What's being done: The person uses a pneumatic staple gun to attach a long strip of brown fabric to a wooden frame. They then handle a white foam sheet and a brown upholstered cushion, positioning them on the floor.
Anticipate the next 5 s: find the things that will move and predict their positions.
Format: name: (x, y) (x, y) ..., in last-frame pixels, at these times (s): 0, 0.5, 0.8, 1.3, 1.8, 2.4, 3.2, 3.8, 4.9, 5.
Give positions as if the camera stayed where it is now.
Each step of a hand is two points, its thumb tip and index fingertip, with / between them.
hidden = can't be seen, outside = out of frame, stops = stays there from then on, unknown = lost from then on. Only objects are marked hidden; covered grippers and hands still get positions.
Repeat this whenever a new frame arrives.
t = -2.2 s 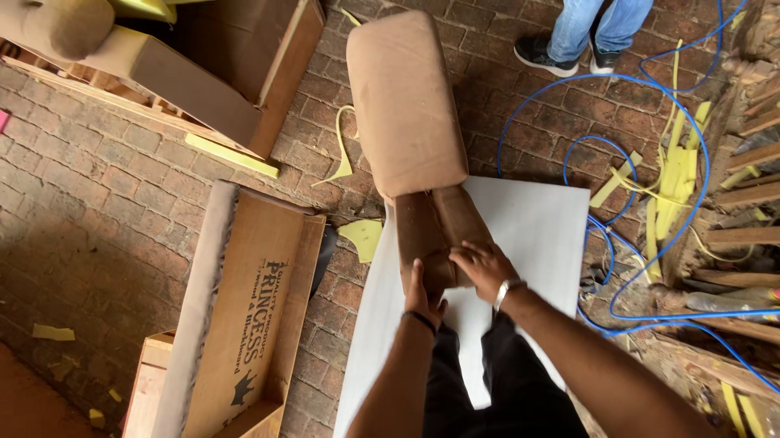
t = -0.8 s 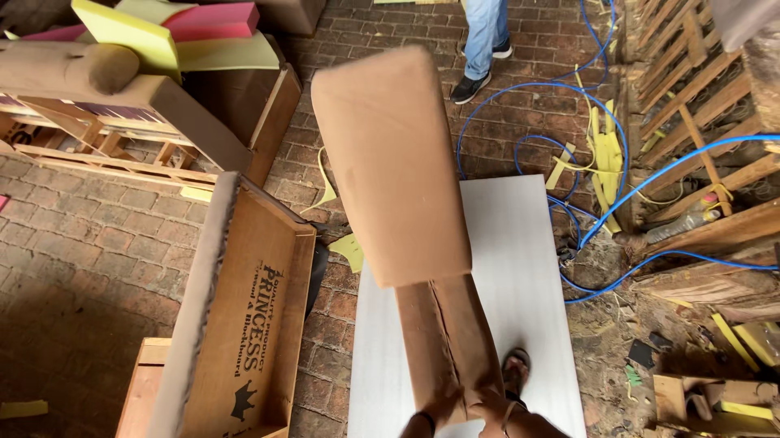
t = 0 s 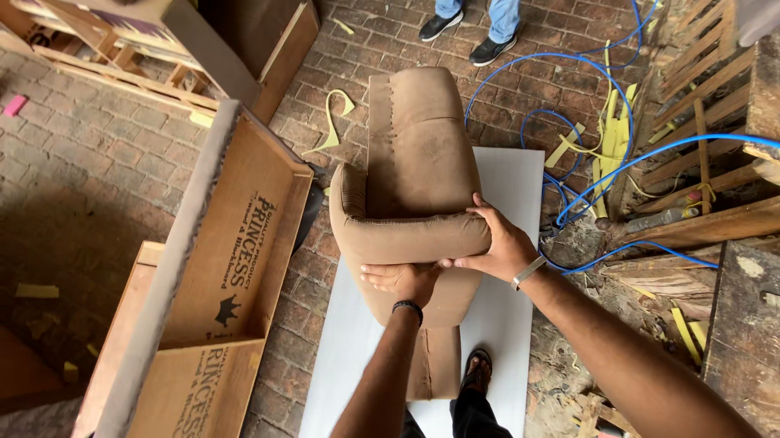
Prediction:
brown upholstered sofa armrest: (414, 213) (407, 233) (418, 238) (419, 236) (416, 214) (435, 206) (428, 228) (441, 227) (447, 313) (453, 314)
left hand: (450, 262)/(421, 252) (404, 317)/(388, 303) (421, 323)/(365, 349) (418, 312)/(372, 333) (401, 270)/(342, 307) (377, 211)/(315, 193) (340, 161)/(337, 156) (331, 198)/(322, 192) (352, 203)/(370, 210) (370, 187)/(386, 196)
right hand: (461, 262)/(473, 212) (407, 200)/(411, 161) (403, 182)/(414, 138) (409, 171)/(423, 129) (425, 115)/(453, 83) (523, 145)/(560, 147) (572, 237)/(584, 257) (571, 170)/(570, 193) (579, 394)/(565, 381) (570, 413)/(559, 398)

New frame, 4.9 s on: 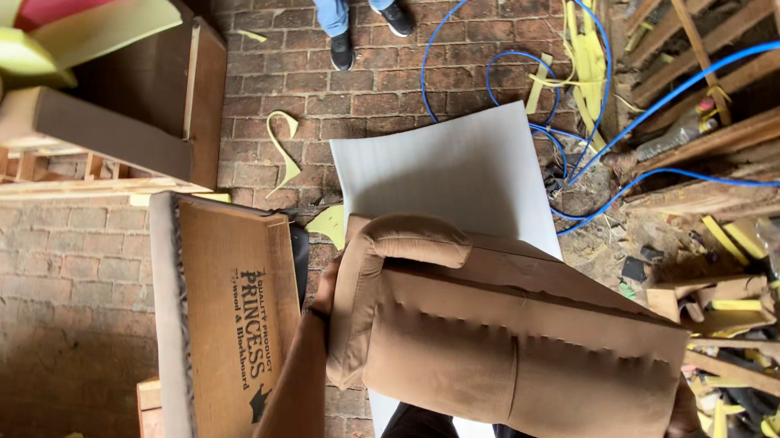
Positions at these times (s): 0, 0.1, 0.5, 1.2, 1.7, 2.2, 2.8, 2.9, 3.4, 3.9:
brown upholstered sofa armrest: (494, 335) (501, 333) (500, 311) (498, 322) (500, 332) (490, 310) (492, 297) (499, 305) (506, 317) (506, 317)
left hand: (340, 248)/(363, 245) (354, 224)/(375, 224) (467, 139)/(459, 152) (454, 189)/(441, 195) (445, 229)/(422, 207) (486, 307)/(453, 271) (531, 414)/(520, 366) outside/(532, 402) outside outside
right hand: (671, 373)/(645, 358) (668, 398)/(645, 378) outside/(633, 410) outside/(642, 415) (630, 411)/(623, 392) (582, 373)/(585, 350) (593, 393)/(600, 355) (597, 416)/(599, 376) outside outside

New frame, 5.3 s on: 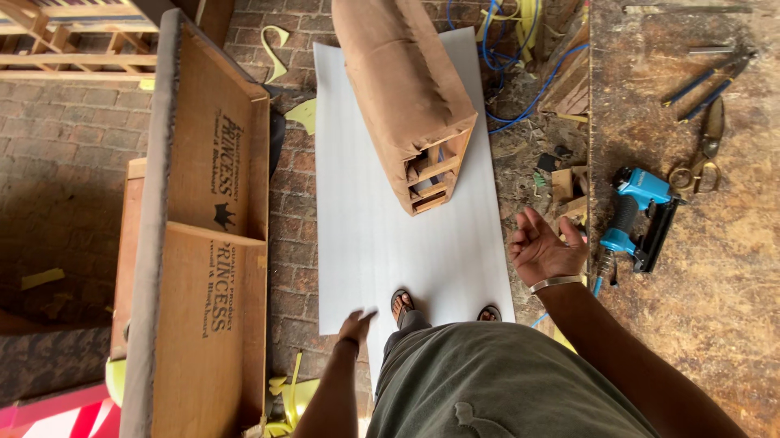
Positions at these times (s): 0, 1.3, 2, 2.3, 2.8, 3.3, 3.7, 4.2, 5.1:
brown upholstered sofa armrest: (405, 97) (404, 83) (392, 76) (379, 68) (346, 74) (382, 71) stops
left hand: (375, 312)/(362, 307) (418, 180)/(397, 145) (411, 159)/(391, 106) (372, 137)/(368, 92) (329, 159)/(318, 109) (378, 155)/(372, 95) (363, 144)/(361, 93) (348, 196)/(350, 184) (277, 169)/(279, 165)
right hand: (563, 217)/(530, 211) (490, 217)/(485, 224) (435, 137)/(445, 96) (413, 115)/(415, 79) (371, 122)/(369, 85) (423, 122)/(421, 94) (416, 129)/(415, 102) (405, 125)/(405, 100) (350, 127)/(360, 83)

